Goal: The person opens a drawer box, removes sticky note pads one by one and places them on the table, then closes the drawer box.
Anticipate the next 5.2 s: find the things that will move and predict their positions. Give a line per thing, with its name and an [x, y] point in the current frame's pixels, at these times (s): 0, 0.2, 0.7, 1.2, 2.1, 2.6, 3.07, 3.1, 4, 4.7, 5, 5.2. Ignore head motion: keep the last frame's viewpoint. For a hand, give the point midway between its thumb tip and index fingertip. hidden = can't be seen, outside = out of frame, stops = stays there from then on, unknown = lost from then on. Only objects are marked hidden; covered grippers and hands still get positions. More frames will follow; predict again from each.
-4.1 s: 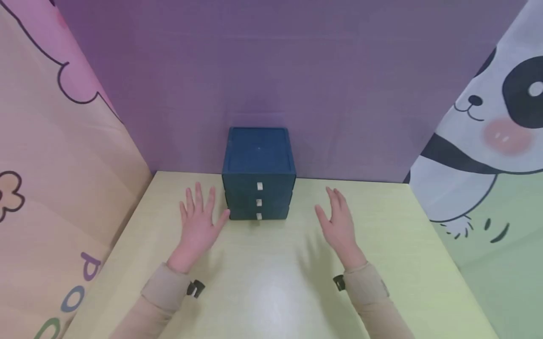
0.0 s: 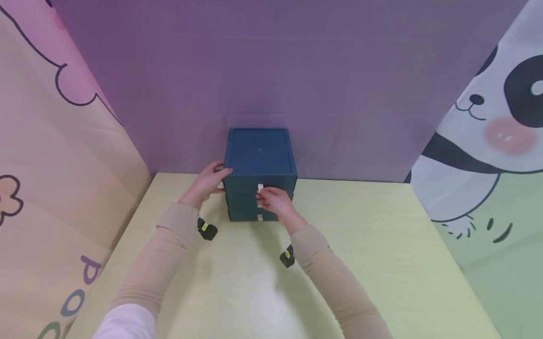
dark blue drawer with white pull tab: [260, 185] [259, 184] [260, 185] [260, 186] [260, 190] [260, 194] [259, 199] [259, 199] [260, 203] [260, 207] [259, 209] [259, 211]
right hand: [261, 191] [260, 191] [261, 192] [261, 194] [260, 199] [260, 204] [260, 211] [260, 212] [260, 219] [260, 224] [260, 228] [260, 230]

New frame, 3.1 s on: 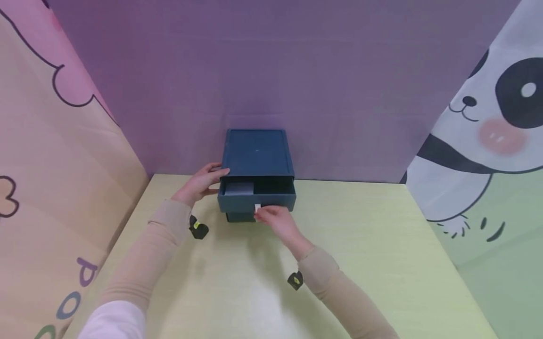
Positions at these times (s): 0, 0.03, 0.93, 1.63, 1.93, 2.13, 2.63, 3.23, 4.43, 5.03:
dark blue drawer with white pull tab: [257, 199] [257, 199] [258, 203] [257, 207] [257, 209] [257, 211] [257, 214] [258, 216] [257, 220] [258, 222]
right hand: [258, 211] [258, 212] [257, 218] [258, 224] [257, 228] [257, 230] [258, 234] [258, 240] [258, 249] [259, 253]

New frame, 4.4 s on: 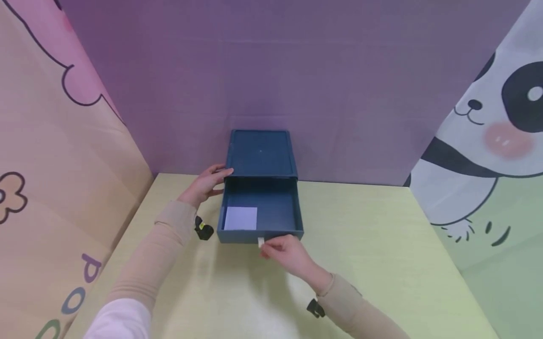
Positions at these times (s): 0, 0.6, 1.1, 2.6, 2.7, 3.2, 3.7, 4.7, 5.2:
right hand: [262, 249] [262, 254] [262, 255] [263, 270] [264, 273] [261, 258] [254, 225] [242, 190] [242, 206]

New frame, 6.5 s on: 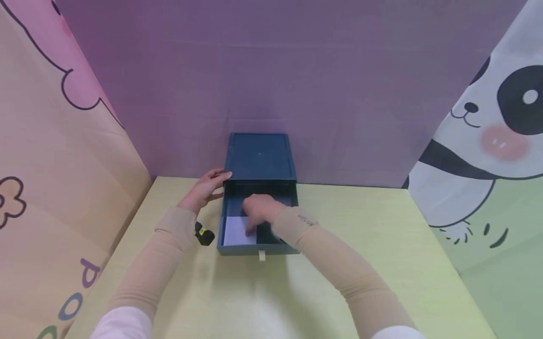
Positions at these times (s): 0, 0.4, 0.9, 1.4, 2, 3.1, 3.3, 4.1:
lavender sticky note pad: [240, 231] [240, 231] [242, 229] [243, 227] [244, 222] [242, 219] [242, 218] [243, 208]
right hand: [248, 226] [247, 226] [252, 227] [255, 221] [255, 212] [250, 208] [250, 206] [253, 197]

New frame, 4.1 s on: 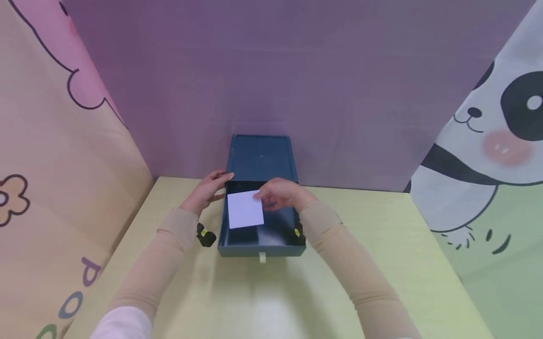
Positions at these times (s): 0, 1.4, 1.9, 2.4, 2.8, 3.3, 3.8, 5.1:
lavender sticky note pad: [245, 209] [281, 199] [297, 199] [316, 200] [328, 205] [336, 213] [339, 223] [343, 237]
right hand: [255, 198] [291, 191] [306, 190] [326, 193] [338, 196] [346, 207] [346, 217] [355, 229]

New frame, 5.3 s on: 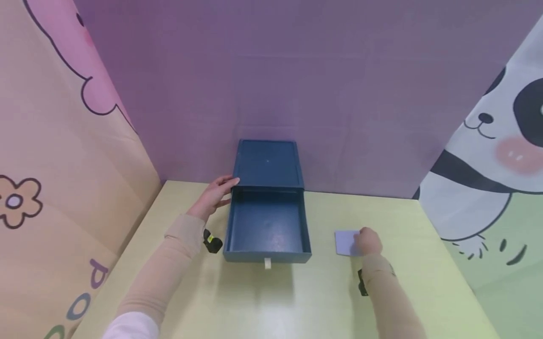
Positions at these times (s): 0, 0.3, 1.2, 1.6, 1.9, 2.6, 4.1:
right hand: [360, 236] [360, 238] [360, 240] [362, 241] [367, 235] [364, 219] [324, 203]

